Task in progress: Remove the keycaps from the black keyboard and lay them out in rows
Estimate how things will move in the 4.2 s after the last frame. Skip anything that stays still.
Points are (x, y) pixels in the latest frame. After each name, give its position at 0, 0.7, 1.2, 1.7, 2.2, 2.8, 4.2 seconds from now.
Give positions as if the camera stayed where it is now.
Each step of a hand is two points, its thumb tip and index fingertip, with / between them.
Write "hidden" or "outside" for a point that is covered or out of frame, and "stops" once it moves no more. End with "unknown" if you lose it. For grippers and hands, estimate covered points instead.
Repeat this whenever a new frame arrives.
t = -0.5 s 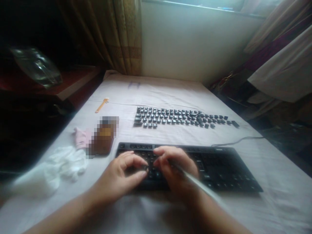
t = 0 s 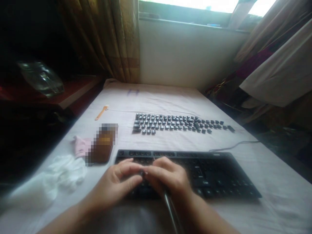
wire keycap puller: (165, 194) (176, 147) (166, 139) (165, 138) (188, 134) (167, 157) (166, 173)
black keycap: (145, 173) (162, 136) (158, 131) stops
left hand: (141, 176)/(147, 173) (138, 174)/(142, 162) (135, 173)/(142, 164) (135, 174)/(143, 165) (125, 159)/(131, 155) (128, 157)/(131, 151) (131, 159)/(135, 153)
right hand: (150, 174)/(143, 169) (163, 141)/(160, 138) (161, 134)/(159, 131) (161, 134)/(159, 131) (176, 136)/(173, 137) (160, 167)/(161, 166) (157, 178)/(156, 184)

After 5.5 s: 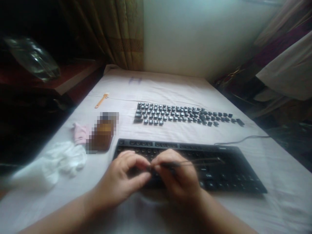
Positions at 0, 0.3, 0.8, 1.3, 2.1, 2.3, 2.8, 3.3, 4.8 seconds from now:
wire keycap puller: (171, 165) (176, 158) (171, 176) (181, 136) (185, 125) (186, 122) (189, 116) (223, 138) hidden
brown smartphone: (103, 133) (103, 133) (103, 133) (103, 133) (103, 133) (103, 133) (103, 133) (107, 127) (98, 121)
black keycap: (150, 168) (148, 164) (149, 165) (168, 134) (167, 123) stops
left hand: (148, 172)/(148, 169) (145, 170)/(148, 163) (145, 168)/(146, 167) (139, 165)/(142, 158) (130, 157)/(133, 154) (130, 154)/(132, 153) (127, 149)/(131, 147) (109, 132)/(106, 122) (98, 111)/(99, 109)
right hand: (159, 165)/(154, 169) (166, 157)/(161, 156) (152, 169)/(149, 165) (171, 137)/(167, 133) (168, 124)/(167, 121) (169, 124)/(167, 121) (179, 111)/(177, 122) (226, 117)/(212, 134) (218, 129)/(197, 137)

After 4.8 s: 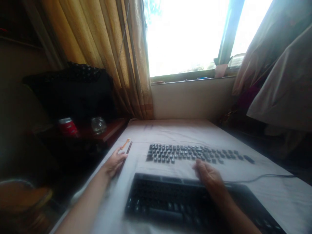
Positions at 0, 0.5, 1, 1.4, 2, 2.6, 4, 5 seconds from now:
wire keycap puller: hidden hidden hidden (199, 173) hidden hidden (197, 167) (177, 186)
pink cloth: (115, 165) (115, 165) (115, 165) (115, 165) (112, 170) (112, 175) hidden (115, 168)
right hand: (197, 161)/(194, 171) (197, 160)/(194, 171) (198, 159)/(196, 173) (196, 159)/(195, 174) (191, 161)/(191, 173) (191, 163)/(191, 174) (187, 162)/(190, 171) (173, 190)/(171, 192)

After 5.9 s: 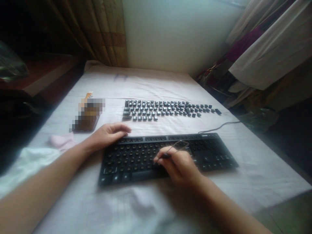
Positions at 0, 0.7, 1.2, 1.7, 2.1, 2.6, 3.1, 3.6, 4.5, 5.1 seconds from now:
wire keycap puller: (166, 155) (179, 146) (170, 145) (168, 148) (169, 155) (165, 162) (173, 118) (181, 116) (208, 110) (180, 135)
black keycap: (156, 165) (159, 153) (151, 150) (149, 148) (147, 145) (149, 147) (164, 117) stops
left hand: (127, 133)/(129, 132) (132, 136)/(133, 133) (150, 155)/(148, 151) (148, 152)/(148, 150) (147, 148)/(147, 146) (148, 150)/(151, 149) (123, 120)/(124, 123) (121, 120)/(122, 125) stops
right hand: (160, 159)/(157, 160) (170, 148)/(166, 148) (163, 147)/(156, 145) (159, 148)/(152, 143) (164, 148)/(158, 151) (151, 149)/(148, 144) (167, 120)/(164, 117) (162, 119)/(160, 117) (196, 108)/(194, 110) (176, 127)/(172, 142)

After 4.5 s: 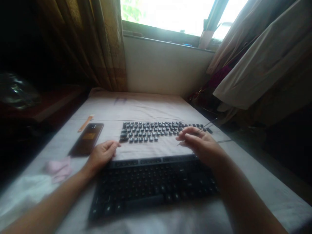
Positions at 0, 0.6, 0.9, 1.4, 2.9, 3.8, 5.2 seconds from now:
wire keycap puller: (194, 135) (172, 159) (167, 161) (163, 166) (163, 174) (166, 176) (178, 172)
black keycap: hidden hidden hidden hidden hidden (157, 186) (156, 177)
left hand: (118, 143)/(119, 148) (119, 144)/(119, 148) (119, 145)/(119, 148) (120, 145)/(120, 148) (120, 146)/(120, 149) (119, 146)/(120, 149) (152, 187)/(159, 176)
right hand: (183, 133)/(183, 134) (167, 151)/(166, 166) (163, 166)/(162, 164) (159, 171)/(157, 167) (157, 190)/(155, 190) (160, 181)/(157, 183) (174, 177)/(169, 173)

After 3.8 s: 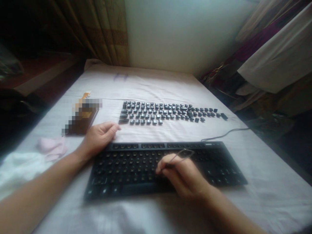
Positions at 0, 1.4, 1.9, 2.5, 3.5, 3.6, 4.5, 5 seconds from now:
wire keycap puller: (170, 164) (190, 166) (189, 164) (172, 172) hidden hidden (209, 113) (203, 135)
black keycap: (159, 175) (158, 167) (156, 172) (156, 167) (166, 121) stops
left hand: (117, 127)/(119, 130) (152, 175)/(161, 163) (148, 167)/(155, 165) (148, 169)/(154, 153) (120, 125)/(119, 133) (120, 126)/(119, 133) (120, 126)/(118, 132) (118, 126)/(117, 131)
right hand: (163, 170)/(159, 171) (183, 170)/(177, 167) (181, 169)/(174, 166) (158, 171)/(155, 166) (168, 123)/(166, 119) (167, 124)/(166, 120) (198, 107)/(184, 117) (196, 134)/(190, 139)

